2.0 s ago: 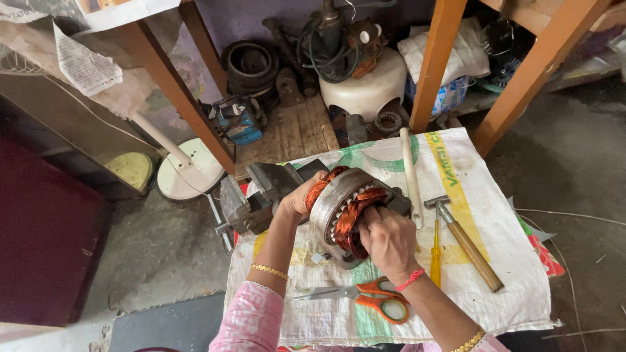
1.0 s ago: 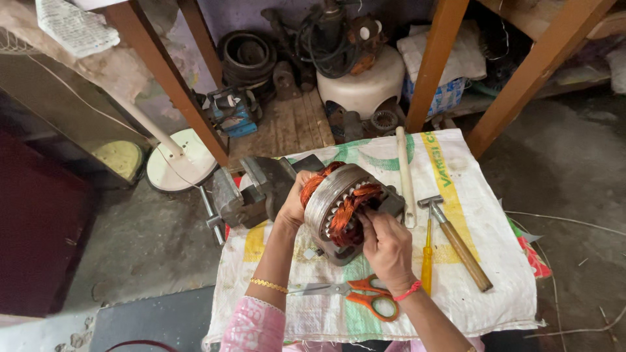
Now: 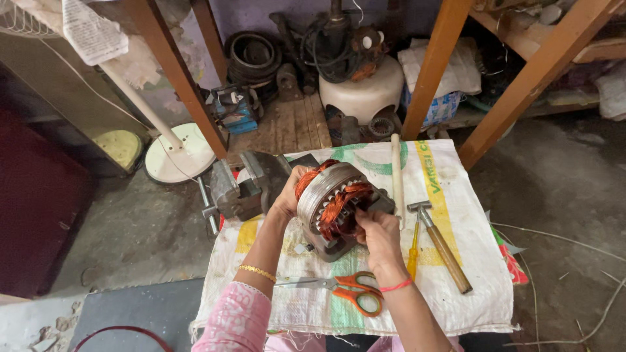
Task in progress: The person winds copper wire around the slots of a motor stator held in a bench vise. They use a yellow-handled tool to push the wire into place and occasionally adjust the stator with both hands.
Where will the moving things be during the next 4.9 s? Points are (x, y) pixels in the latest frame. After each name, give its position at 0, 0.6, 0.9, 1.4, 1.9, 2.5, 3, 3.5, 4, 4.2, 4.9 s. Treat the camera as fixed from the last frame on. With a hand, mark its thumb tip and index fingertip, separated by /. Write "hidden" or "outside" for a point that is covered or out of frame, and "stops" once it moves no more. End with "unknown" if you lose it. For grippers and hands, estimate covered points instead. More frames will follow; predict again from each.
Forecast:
left hand: (322, 184)/(321, 177) (326, 192)/(322, 189) (322, 186)/(324, 186) (321, 182)/(325, 183) (325, 188)/(327, 186) (326, 179)/(329, 174) (324, 181)/(324, 173) (330, 187)/(326, 172) (326, 184)/(325, 171) (330, 183)/(330, 176) (332, 194)/(333, 185)
right hand: (358, 213)/(358, 219) (361, 221)/(362, 220) (364, 219)/(359, 221) (360, 215)/(373, 201) (363, 211)/(372, 187) (371, 208)/(357, 195) (370, 208)/(360, 190) (366, 209)/(361, 189) (370, 216)/(381, 197) (353, 242)/(350, 227) (356, 242)/(353, 228)

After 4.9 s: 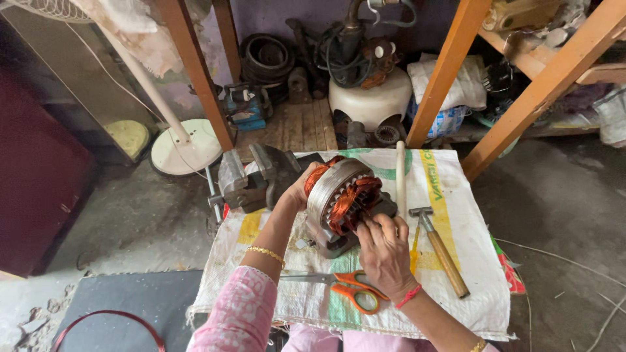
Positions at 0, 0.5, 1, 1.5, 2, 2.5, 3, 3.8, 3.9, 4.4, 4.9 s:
yellow-handled screwdriver: (415, 252) (415, 252) (415, 252) (415, 252) (415, 252) (427, 244) (416, 247) (417, 253) (416, 252) (411, 238) (436, 260)
left hand: (341, 190)/(343, 182) (344, 183)/(344, 182) (337, 182)/(341, 173) (331, 172)/(334, 170) (340, 187)/(340, 178) (336, 188)/(333, 172) (336, 189)/(336, 174) (338, 188)/(335, 173) (339, 191)/(338, 180) (336, 195)/(333, 175) (340, 191)/(341, 182)
right hand: (363, 236)/(362, 222) (352, 244)/(358, 232) (370, 234)/(382, 217) (365, 226)/(362, 214) (384, 218)/(381, 214) (415, 246)/(423, 242) (415, 251)/(413, 237) (407, 250)/(405, 239) (402, 246)/(401, 237) (395, 239)/(396, 238) (396, 224)/(397, 218)

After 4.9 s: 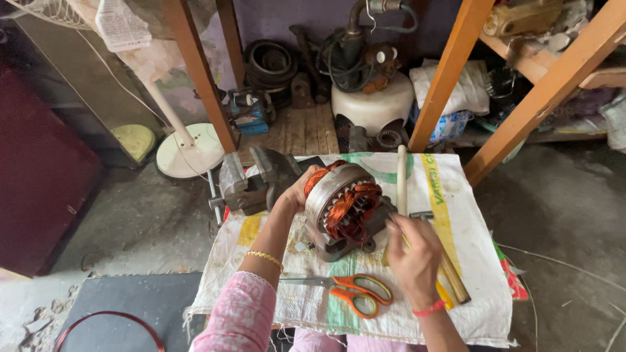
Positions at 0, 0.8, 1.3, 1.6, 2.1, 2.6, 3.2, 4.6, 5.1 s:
left hand: (336, 195)/(336, 186) (332, 185)/(327, 191) (330, 187)/(324, 193) (331, 185)/(325, 191) (333, 191)/(329, 193) (331, 185)/(326, 180) (331, 179)/(333, 182) (329, 183)/(328, 179) (330, 183)/(328, 186)
right hand: (391, 229)/(392, 222) (362, 222)/(363, 216) (362, 221)/(357, 211) (364, 221)/(369, 237) (370, 220)/(372, 235) (377, 227)/(366, 214) (387, 226)/(394, 215) (362, 212)/(370, 198) (359, 213)/(366, 198)

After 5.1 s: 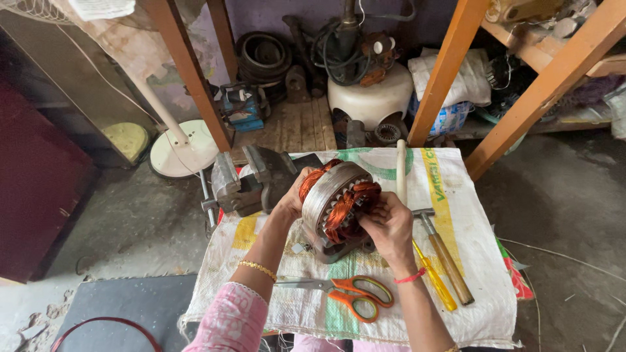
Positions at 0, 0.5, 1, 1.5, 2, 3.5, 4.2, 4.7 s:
yellow-handled screwdriver: (427, 268) (427, 268) (427, 268) (427, 268) (427, 268) (427, 268) (427, 268) (417, 245)
left hand: (328, 182)/(326, 185) (328, 182)/(331, 180) (330, 183)/(332, 183) (329, 197)/(334, 177) (329, 190)/(333, 182) (328, 197)/(337, 175) (327, 180)/(333, 176) (327, 183)/(331, 179)
right hand: (358, 214)/(365, 198) (363, 213)/(368, 201) (362, 215)/(370, 201) (359, 222)/(365, 217) (354, 223)/(362, 217) (353, 222)/(359, 215) (354, 224)/(358, 219) (409, 234)/(405, 231)

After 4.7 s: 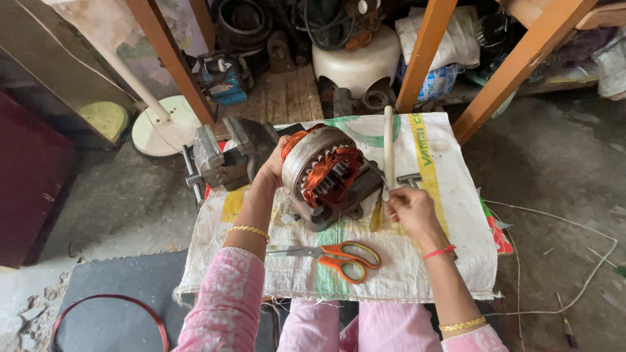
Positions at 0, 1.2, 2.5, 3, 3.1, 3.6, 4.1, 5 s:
yellow-handled screwdriver: (397, 202) (394, 223) (362, 226) stops
small flat wooden stick: (376, 214) (376, 214) (369, 209) (388, 208) (354, 184) hidden hidden hidden
right hand: (395, 196)/(391, 193) (389, 222)/(387, 208) (372, 224)/(380, 207) (386, 212)/(388, 211) (363, 200)/(364, 200) (332, 185)/(334, 184) (335, 191)/(334, 187) (340, 179)/(336, 173)

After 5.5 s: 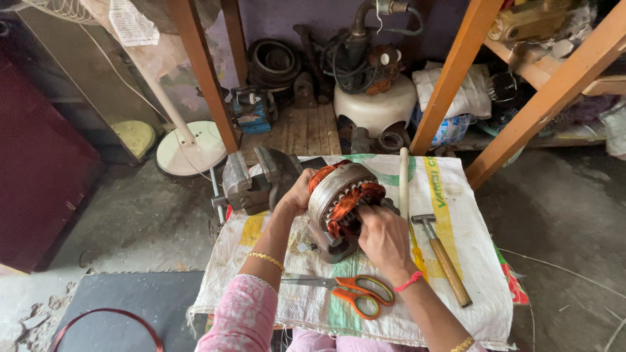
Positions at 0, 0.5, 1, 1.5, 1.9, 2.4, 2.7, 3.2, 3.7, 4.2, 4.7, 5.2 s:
left hand: (335, 187)/(338, 184) (338, 187)/(341, 180) (336, 183)/(339, 184) (336, 185)/(339, 182) (336, 189)/(340, 183) (337, 185)/(340, 181) (336, 183)/(339, 181) (334, 186)/(335, 185) (332, 185)/(326, 177) (334, 187)/(336, 184) (337, 186)/(343, 182) (335, 187)/(340, 181)
right hand: (367, 221)/(362, 213) (374, 229)/(371, 224) (358, 213)/(357, 208) (361, 214)/(360, 210) (360, 219)/(359, 214) (372, 220)/(369, 229) (367, 228)/(367, 224) (364, 216)/(364, 210) (369, 223)/(367, 223) (371, 226)/(370, 223) (362, 215)/(364, 216) (356, 222)/(356, 220)

